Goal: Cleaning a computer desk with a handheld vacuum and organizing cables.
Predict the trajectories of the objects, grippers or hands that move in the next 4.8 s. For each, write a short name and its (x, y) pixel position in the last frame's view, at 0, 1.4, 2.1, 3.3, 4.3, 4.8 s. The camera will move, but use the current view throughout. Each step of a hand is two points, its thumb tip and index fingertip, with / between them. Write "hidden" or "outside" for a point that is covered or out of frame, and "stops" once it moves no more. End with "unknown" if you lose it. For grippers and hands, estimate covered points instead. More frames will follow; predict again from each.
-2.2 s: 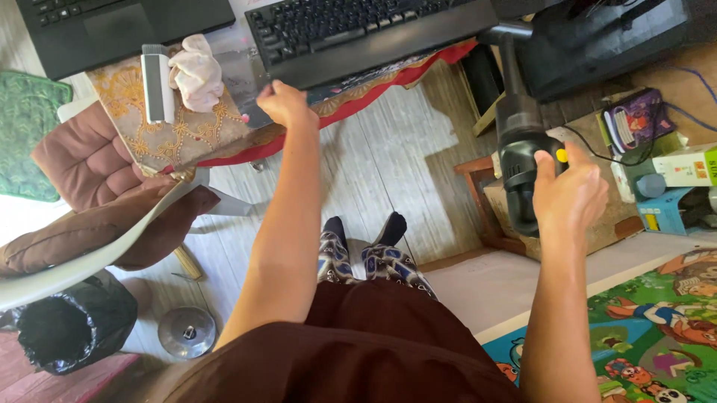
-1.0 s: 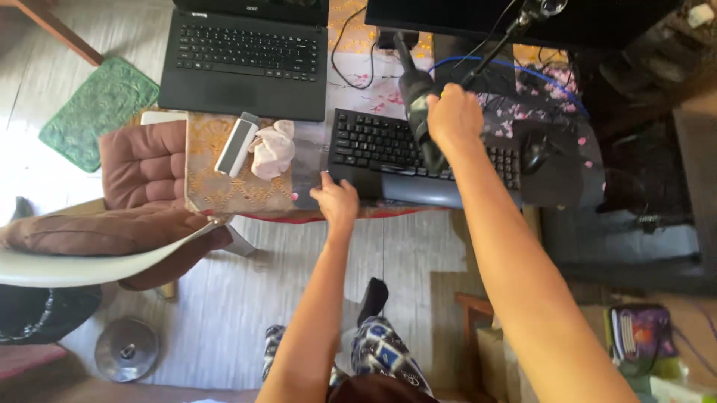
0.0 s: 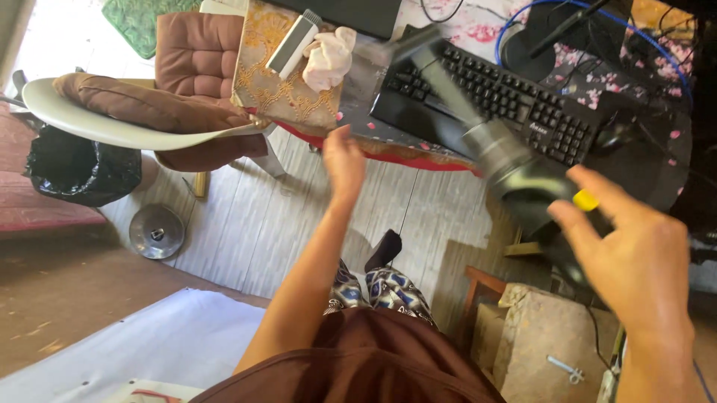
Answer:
black handheld vacuum: (504, 162) (551, 300) (552, 351) (581, 346) (609, 353) (610, 377)
small white stick: hidden hidden (512, 300) (515, 288) (504, 264) (471, 196)
left hand: (348, 139)/(346, 129) (529, 291)/(525, 241) (521, 307)/(518, 297) (524, 295)/(519, 286) (513, 271)/(507, 262) (481, 199)/(480, 190)
right hand: (553, 205)/(581, 172) (477, 328)/(483, 326) (528, 382)/(539, 385) (548, 349)/(598, 361) (562, 319)/(614, 334) (553, 161)/(586, 142)

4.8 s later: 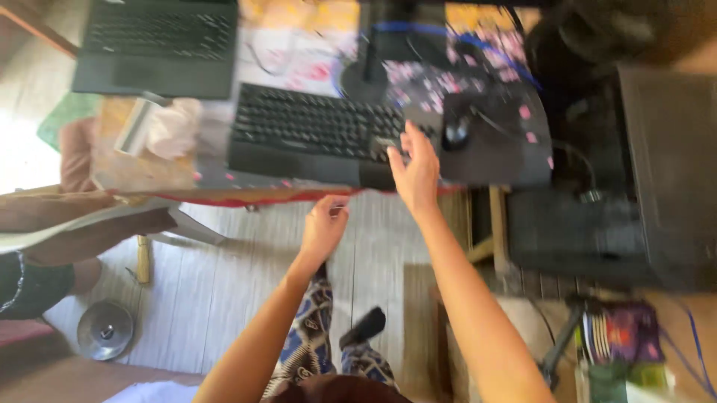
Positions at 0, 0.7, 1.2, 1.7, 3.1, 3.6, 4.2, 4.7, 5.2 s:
microphone on round-base stand: (367, 50) (381, 29) (387, 22) (394, 29) (346, 44) stops
blue cable: (448, 31) (448, 31) (431, 58) (401, 69) (453, 49) stops
black wired mouse: (456, 127) (456, 127) hidden hidden (472, 120) (499, 131) (514, 137) stops
thin black cable: hidden (568, 144) (568, 144) (568, 144) (568, 144) (568, 134) (670, 100) (711, 36) outside
left hand: (347, 209)/(347, 201) (274, 124)/(270, 118) (327, 107)/(326, 108) (304, 75)/(299, 66) (357, 111)/(357, 95) (487, 143)/(491, 129) (483, 100)/(492, 103) (562, 129)/(580, 61) (572, 85)/(560, 98)
right hand: (393, 153)/(411, 126) (358, 70)/(367, 56) (364, 74)/(365, 61) (376, 82)/(373, 69) (461, 153)/(492, 124) (546, 158)/(558, 139) (684, 130)/(672, 128) outside/(713, 81) outside

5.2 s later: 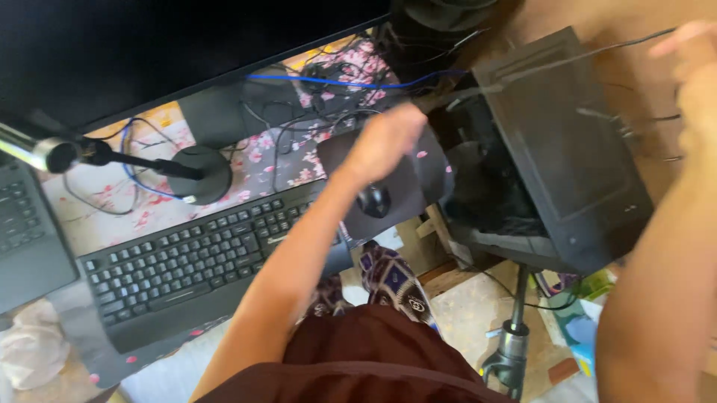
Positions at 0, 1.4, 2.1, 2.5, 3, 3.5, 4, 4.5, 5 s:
black wired mouse: (373, 198) (373, 198) (355, 192) (345, 188) (335, 203) (322, 219) (404, 193) (416, 157) (494, 89)
thin black cable: (549, 65) hidden outside (462, 130) (416, 134) (441, 105) (409, 130) (383, 188) (383, 181)
left hand: (415, 121)/(410, 134) (332, 102)/(325, 91) (418, 178)/(405, 132) (341, 178)/(346, 149) (338, 188)/(348, 162) (329, 202)/(335, 178) (407, 180)/(410, 161) (406, 155)/(396, 129) (330, 179)/(342, 155)
right hand: (676, 39)/(655, 63) (615, 34)/(599, 46) (602, 6)/(589, 16) (484, 114)/(476, 110) (406, 151)/(425, 150) (443, 86)/(444, 87) (413, 101)/(411, 101) (417, 168)/(439, 135) (490, 88)/(480, 83)

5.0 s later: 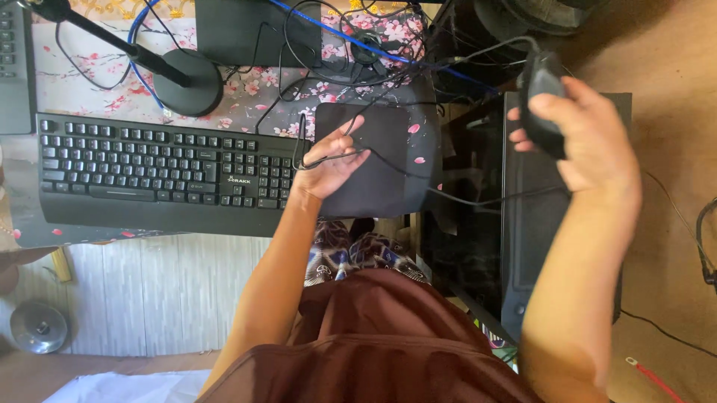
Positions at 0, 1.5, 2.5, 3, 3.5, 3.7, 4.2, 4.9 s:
black wired mouse: (543, 106) (405, 134) (404, 127) stops
thin black cable: (387, 162) (449, 180) stops
tangled bundle of black cables: (392, 47) (392, 47) (426, 45) (434, 22) (414, 30) (407, 29) stops
left hand: (333, 140)/(356, 118) (369, 73)/(374, 60) (373, 74)/(369, 50) (369, 76)/(368, 48) (360, 85)/(368, 52) (343, 77)/(351, 56) (361, 60)/(340, 22) (372, 99)/(364, 90)
right hand: (540, 103)/(532, 93) (404, 165)/(409, 126) (431, 25)/(442, 15) (445, 19)/(444, 16) (427, 28)/(429, 27) (420, 38)/(427, 29) (425, 50)/(428, 42) (428, 51)/(445, 13)

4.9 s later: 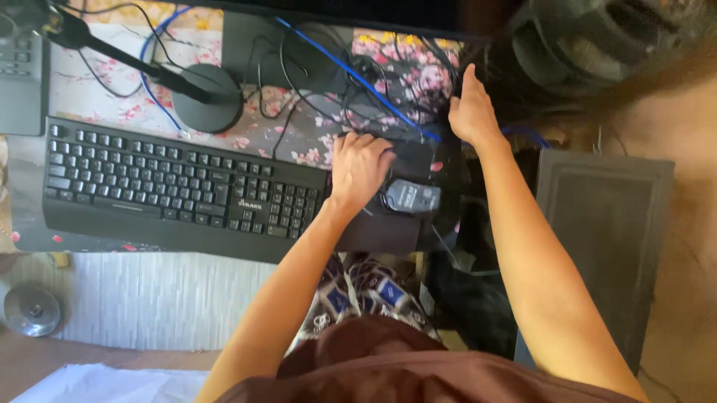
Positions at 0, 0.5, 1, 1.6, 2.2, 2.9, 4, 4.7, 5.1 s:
black wired mouse: (411, 198) (411, 198) (439, 192) (347, 69) (406, 183) (408, 223) (408, 223) hidden hidden
thin black cable: (450, 249) (508, 262) (500, 295) (703, 211) outside outside hidden hidden hidden
tangled bundle of black cables: (435, 84) (454, 85) stops
left hand: (392, 152)/(384, 141) (429, 201)/(446, 158) (420, 194)/(426, 161) (335, 72)/(349, 44) (397, 208)/(416, 196) (532, 237)/(564, 236) outside outside outside
right hand: (454, 101)/(475, 65) (437, 232)/(442, 229) (493, 263)/(485, 258) outside (665, 288)/(659, 277) outside outside outside outside

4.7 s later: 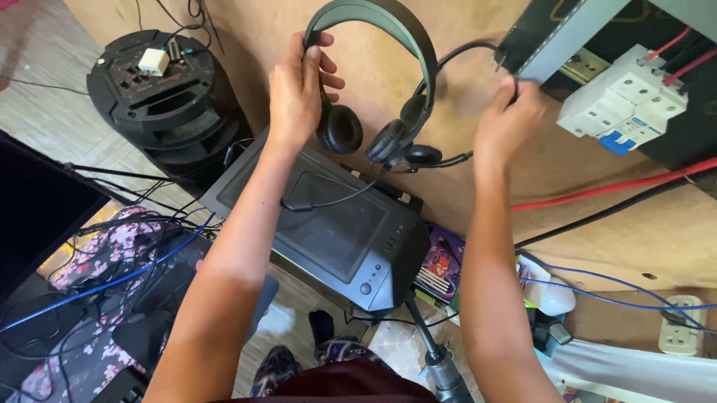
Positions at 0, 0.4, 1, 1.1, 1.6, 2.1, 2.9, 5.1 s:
wide-band black headset: (375, 67) (367, 84) (355, 134) (355, 139) (355, 137) (370, 136) (426, 95) outside
thin-band black headset with mic: (465, 101) (468, 86) (471, 75) (472, 73) (462, 67) (410, 57) (316, 100) (316, 100)
left hand: (314, 45)/(328, 41) (312, 59)/(329, 53) (306, 95)/(322, 98) (308, 100)/(323, 103) (305, 98)/(322, 97) (323, 92)/(337, 83) (378, 57)/(385, 35) outside
right hand: (510, 79)/(509, 90) (509, 73)/(532, 70) (526, 54)/(537, 47) (528, 48)/(542, 46) (517, 79)/(502, 85) (438, 32)/(443, 19) (452, 111)/(462, 93) (345, 120)/(339, 52)

